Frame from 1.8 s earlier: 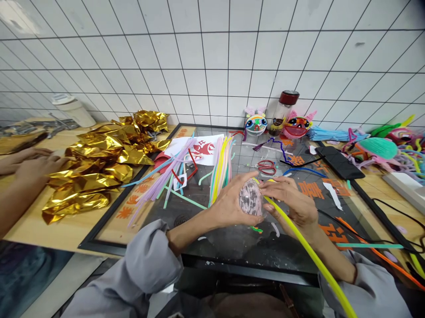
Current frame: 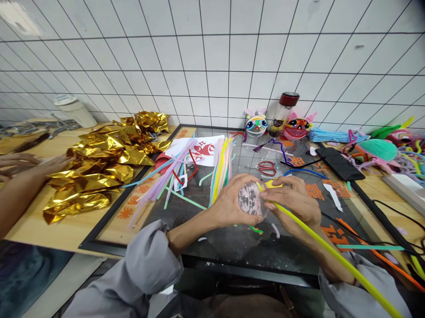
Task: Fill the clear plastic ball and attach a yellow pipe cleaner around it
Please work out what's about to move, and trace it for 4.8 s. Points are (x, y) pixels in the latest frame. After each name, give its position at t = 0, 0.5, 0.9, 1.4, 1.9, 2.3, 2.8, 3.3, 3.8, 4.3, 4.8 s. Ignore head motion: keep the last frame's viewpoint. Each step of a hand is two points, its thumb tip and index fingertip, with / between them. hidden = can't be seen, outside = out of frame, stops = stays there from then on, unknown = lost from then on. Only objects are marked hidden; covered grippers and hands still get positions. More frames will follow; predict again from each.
yellow pipe cleaner: (329, 247) (332, 247) (314, 252) (288, 249) (291, 250) (300, 251) (303, 252) (304, 253) (334, 246) (335, 246) (332, 252)
right hand: (265, 203)/(261, 200) (266, 204)/(260, 204) (264, 205)/(260, 204) (266, 208)/(261, 205) (263, 207)/(261, 195) (271, 200)/(283, 167) (280, 184)/(278, 184) (281, 188)/(273, 183) (268, 195)/(264, 191) (269, 196)/(264, 199) (266, 200)/(263, 203)

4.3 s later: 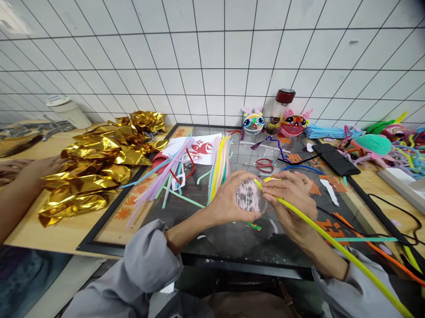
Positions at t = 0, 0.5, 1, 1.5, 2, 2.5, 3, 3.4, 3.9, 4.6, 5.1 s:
yellow pipe cleaner: (330, 239) (328, 245) (332, 245) (302, 249) (309, 248) (299, 248) (293, 249) (293, 249) (293, 249) (291, 249) (286, 248)
right hand: (266, 193)/(262, 195) (263, 196)/(261, 200) (262, 198)/(261, 201) (259, 199)/(260, 199) (259, 200)/(260, 202) (259, 200)/(261, 203) (260, 201)/(262, 205) (260, 203)/(262, 206) (261, 203)/(261, 207) (259, 203)/(259, 203) (258, 202)/(257, 196)

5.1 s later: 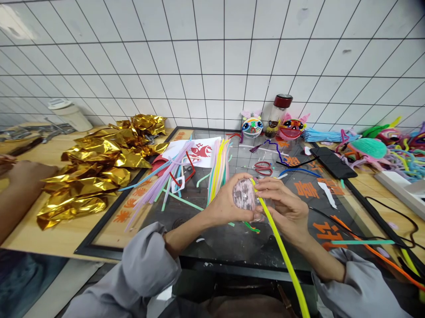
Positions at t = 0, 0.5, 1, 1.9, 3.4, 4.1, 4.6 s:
yellow pipe cleaner: (284, 250) (303, 252) (314, 252) (310, 247) (303, 249) stops
right hand: (256, 205)/(255, 199) (259, 197)/(260, 192) (259, 194)/(260, 190) (258, 197)/(257, 195) stops

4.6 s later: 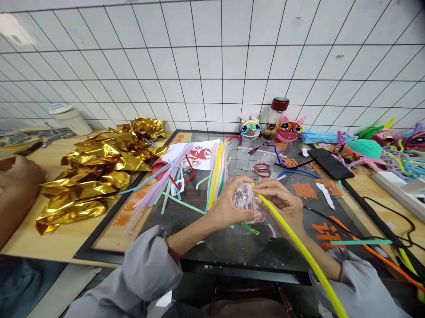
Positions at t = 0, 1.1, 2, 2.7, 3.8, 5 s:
clear plastic ball with pink filling: (247, 201) (247, 200) (246, 196) (242, 191) (244, 194) (243, 196)
yellow pipe cleaner: (303, 249) (307, 250) (197, 145) (212, 108) (224, 106) (223, 124)
left hand: (262, 217)/(251, 184) (262, 218)/(253, 183) (252, 196)/(243, 176) (243, 181)/(241, 175) (248, 198)/(245, 177) (248, 191)/(247, 182)
right hand: (256, 198)/(255, 195) (256, 198)/(255, 197) (261, 198)/(260, 177) (241, 209)/(246, 174) (245, 214)/(248, 175) (249, 206)/(246, 178)

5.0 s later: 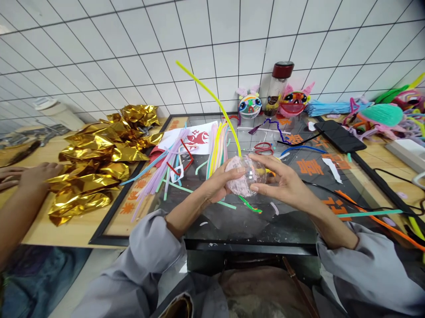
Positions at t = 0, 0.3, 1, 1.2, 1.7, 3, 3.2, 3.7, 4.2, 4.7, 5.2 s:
clear plastic ball with pink filling: (244, 177) (244, 176) (244, 177) (244, 176) (246, 174) (245, 175) (244, 175) (243, 174) (238, 165) (232, 161) (230, 161)
yellow pipe cleaner: (215, 98) (215, 91) (201, 125) (191, 86) (175, 93) (167, 152) (163, 194) (158, 227) (166, 101) (178, 126) (179, 128)
left hand: (248, 171)/(248, 163) (247, 169)/(250, 162) (252, 181)/(243, 157) (251, 179)/(243, 155) (250, 180)/(241, 154) (250, 184)/(242, 156) (251, 189)/(242, 157) (251, 190)/(242, 154) (233, 162)/(237, 148) (217, 145)/(233, 146) (216, 144)/(233, 147)
right hand: (250, 186)/(246, 158) (249, 188)/(245, 159) (249, 196)/(244, 166) (250, 194)/(246, 164) (252, 193)/(251, 159) (251, 195)/(250, 167) (250, 194)/(250, 169) (250, 194)/(252, 161) (252, 188)/(257, 152) (256, 178)/(244, 176) (255, 180)/(241, 178)

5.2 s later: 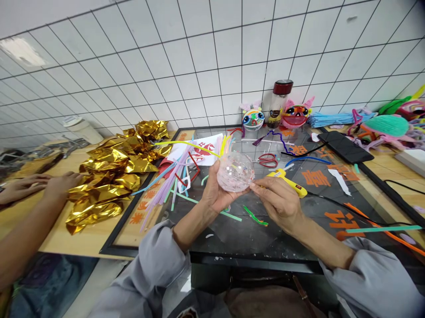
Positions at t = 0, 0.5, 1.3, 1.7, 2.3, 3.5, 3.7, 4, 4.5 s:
clear plastic ball with pink filling: (235, 173) (241, 177) (245, 179) (250, 184) (251, 186) (250, 190) stops
yellow pipe cleaner: (188, 143) (193, 143) (189, 137) (200, 134) (200, 133) (178, 121) (164, 136) (161, 134) (157, 143)
left hand: (221, 157)/(238, 159) (228, 161)/(242, 161) (234, 167)/(245, 161) (240, 173)/(249, 168) (240, 175)/(251, 169) (257, 198)/(247, 168) stops
right hand: (260, 191)/(246, 189) (249, 198)/(253, 170) (254, 197)/(260, 165) (252, 204)/(252, 169) (255, 207)/(253, 173) (260, 210)/(258, 178) (259, 210)/(257, 178) (258, 212)/(257, 180) (257, 213)/(257, 181)

